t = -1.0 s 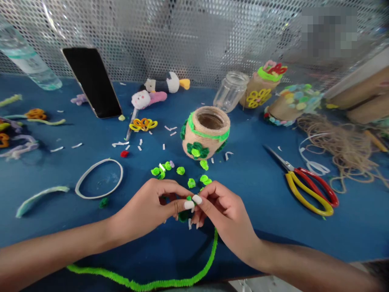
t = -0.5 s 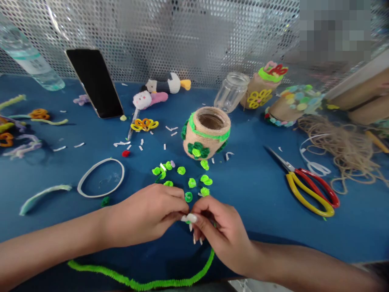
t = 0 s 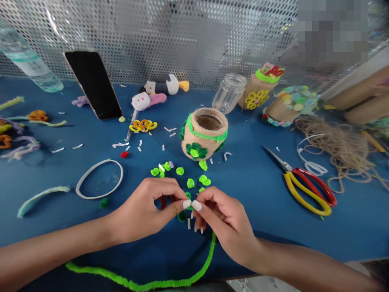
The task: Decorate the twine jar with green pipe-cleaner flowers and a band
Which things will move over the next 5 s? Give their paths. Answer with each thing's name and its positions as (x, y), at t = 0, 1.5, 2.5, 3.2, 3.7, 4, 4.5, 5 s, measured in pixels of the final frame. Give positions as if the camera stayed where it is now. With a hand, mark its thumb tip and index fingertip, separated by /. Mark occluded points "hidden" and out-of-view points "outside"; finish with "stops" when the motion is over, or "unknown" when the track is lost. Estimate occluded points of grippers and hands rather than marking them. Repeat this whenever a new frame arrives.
green pipe-cleaner coil: (191, 208) (191, 203) hidden (182, 190) hidden hidden hidden hidden
lime pipe-cleaner coil: (190, 183) (190, 183) (190, 183) (190, 187) (189, 191) stops
left hand: (188, 200)/(188, 208) (187, 196)/(186, 204) (180, 225)/(179, 222) (171, 193)/(180, 189) (179, 196)/(187, 193) (182, 199)/(190, 192) (179, 198)/(191, 191) (180, 200)/(190, 195)
right hand: (195, 203)/(197, 210) (191, 199)/(195, 212) (192, 221)/(192, 235) (198, 183)/(191, 187) (192, 191)/(188, 187) (191, 194)/(188, 182) (192, 193)/(196, 183) (191, 198)/(190, 185)

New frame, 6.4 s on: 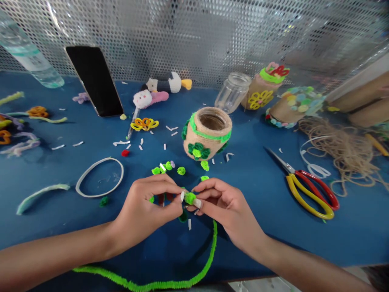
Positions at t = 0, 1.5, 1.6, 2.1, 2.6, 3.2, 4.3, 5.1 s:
green pipe-cleaner coil: (188, 198) (188, 198) (188, 198) (188, 198) (188, 198) (184, 201) (185, 209) (185, 212)
lime pipe-cleaner coil: (190, 199) (200, 182) (199, 182) (198, 181) stops
left hand: (181, 193)/(190, 197) (155, 169)/(168, 153) (157, 170)/(168, 153) (148, 160)/(155, 146) (161, 187)/(171, 179) (174, 208)/(186, 205) (178, 213)/(184, 208) (178, 216)/(184, 213)
right hand: (193, 200)/(195, 193) (199, 182)/(187, 177) (197, 182)/(185, 178) (189, 198)/(182, 190) (191, 200)/(186, 197) (185, 205)/(183, 196) (188, 215)/(185, 196) (186, 217)/(184, 196)

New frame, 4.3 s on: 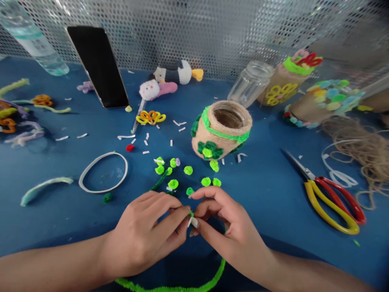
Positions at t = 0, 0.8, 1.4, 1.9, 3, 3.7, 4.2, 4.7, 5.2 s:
green pipe-cleaner coil: (192, 215) (192, 218) (205, 183) (200, 163) stops
large lime pipe-cleaner coil: (214, 165) (214, 165) (214, 165) (214, 165) (207, 181) (189, 207) (191, 218) (190, 224) (193, 227)
left hand: (185, 218)/(191, 214) (184, 221)/(191, 219) (158, 174)/(164, 172) (154, 167)/(162, 149) (160, 179)/(168, 156) (177, 214)/(185, 207) (174, 210)/(187, 205) (165, 208)/(172, 204) (159, 192)/(162, 194)
right hand: (195, 221)/(192, 200) (192, 223)/(192, 200) (209, 189)/(205, 186) (229, 170)/(221, 169) (217, 184)/(207, 181) (195, 222)/(184, 196) (192, 226)/(180, 214) (195, 233)/(184, 220) (198, 234)/(186, 225)

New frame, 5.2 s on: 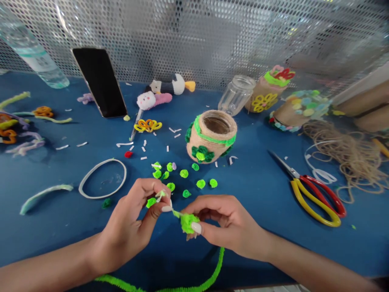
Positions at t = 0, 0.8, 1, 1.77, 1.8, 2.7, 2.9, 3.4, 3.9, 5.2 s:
large lime pipe-cleaner coil: (189, 223) (218, 173) stops
lime coil with tape strip: (151, 203) (151, 203) (153, 197) (149, 207) (152, 205) (155, 240) stops
lime pipe-cleaner coil: (170, 187) (170, 187) hidden hidden hidden (167, 181) (167, 181) (170, 179) (171, 174) (162, 191)
left hand: (157, 193)/(160, 194) (132, 155)/(137, 170) (130, 156)/(135, 173) (135, 160)/(140, 173) (136, 162)/(138, 174) (126, 151)/(127, 149) (129, 153)/(129, 145) (130, 155)/(135, 149) (132, 165)/(144, 166) (145, 201)/(156, 185)
right hand: (193, 230)/(183, 222) (161, 211)/(160, 202) (160, 198)/(158, 204) (152, 206)/(145, 209) (154, 202)/(147, 203) (173, 187)/(165, 186) (176, 181)/(168, 182) (178, 175)/(176, 181) (176, 176)/(172, 173) (161, 199)/(155, 190)

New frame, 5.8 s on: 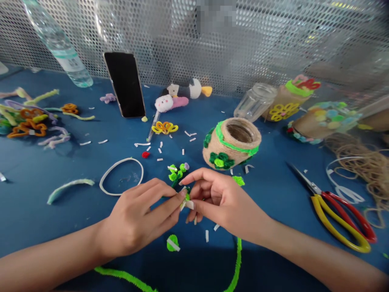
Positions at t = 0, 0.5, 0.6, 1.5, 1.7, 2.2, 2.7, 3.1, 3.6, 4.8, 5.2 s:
lime pipe-cleaner coil: (187, 197) (185, 205) (184, 207) (186, 212) (188, 200) (185, 203) stops
lime pipe-cleaner coil: (183, 167) (183, 167) (183, 167) (183, 167) (183, 167) (183, 167) (184, 169) (185, 171) (187, 180) (106, 112) (170, 173)
left hand: (177, 205)/(185, 200) (176, 204)/(186, 207) (175, 204)/(185, 208) (167, 199)/(177, 202) (164, 189)/(172, 191) (163, 171)/(168, 179) (148, 153)/(159, 168) (167, 168)/(175, 153) (170, 173)/(186, 181) (78, 124)/(95, 118) (147, 162)/(163, 172)
right hand: (188, 204)/(183, 186) (185, 212)/(183, 187) (185, 213)/(183, 187) (190, 218)/(192, 192) (192, 208)/(189, 187) (189, 205)/(176, 204) (196, 172)/(181, 164) (192, 168)/(179, 166) (186, 176)/(187, 172) (161, 132)/(137, 97) (170, 178)/(161, 161)

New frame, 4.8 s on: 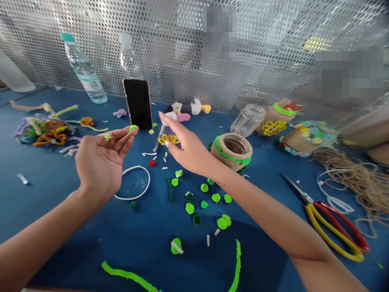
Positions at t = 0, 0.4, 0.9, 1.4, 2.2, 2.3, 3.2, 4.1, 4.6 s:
lime pipe-cleaner coil: (133, 128) (182, 175) (187, 189) (199, 187) (193, 191) (193, 191) (192, 198) stops
left hand: (108, 137)/(121, 132) (160, 168)/(173, 176) (177, 189)/(185, 183) (178, 198)/(191, 187) (182, 206)/(193, 201) (182, 205)/(193, 199) (185, 210)/(191, 207) (179, 210)/(188, 205) (184, 208)/(190, 205)
right hand: (170, 144)/(154, 117) (177, 183)/(170, 168) (193, 191)/(191, 191) (198, 190)/(195, 199) (194, 202)/(191, 195) (194, 202)/(190, 193) (193, 210)/(195, 211) (193, 209)/(184, 200) (193, 209)/(186, 202)

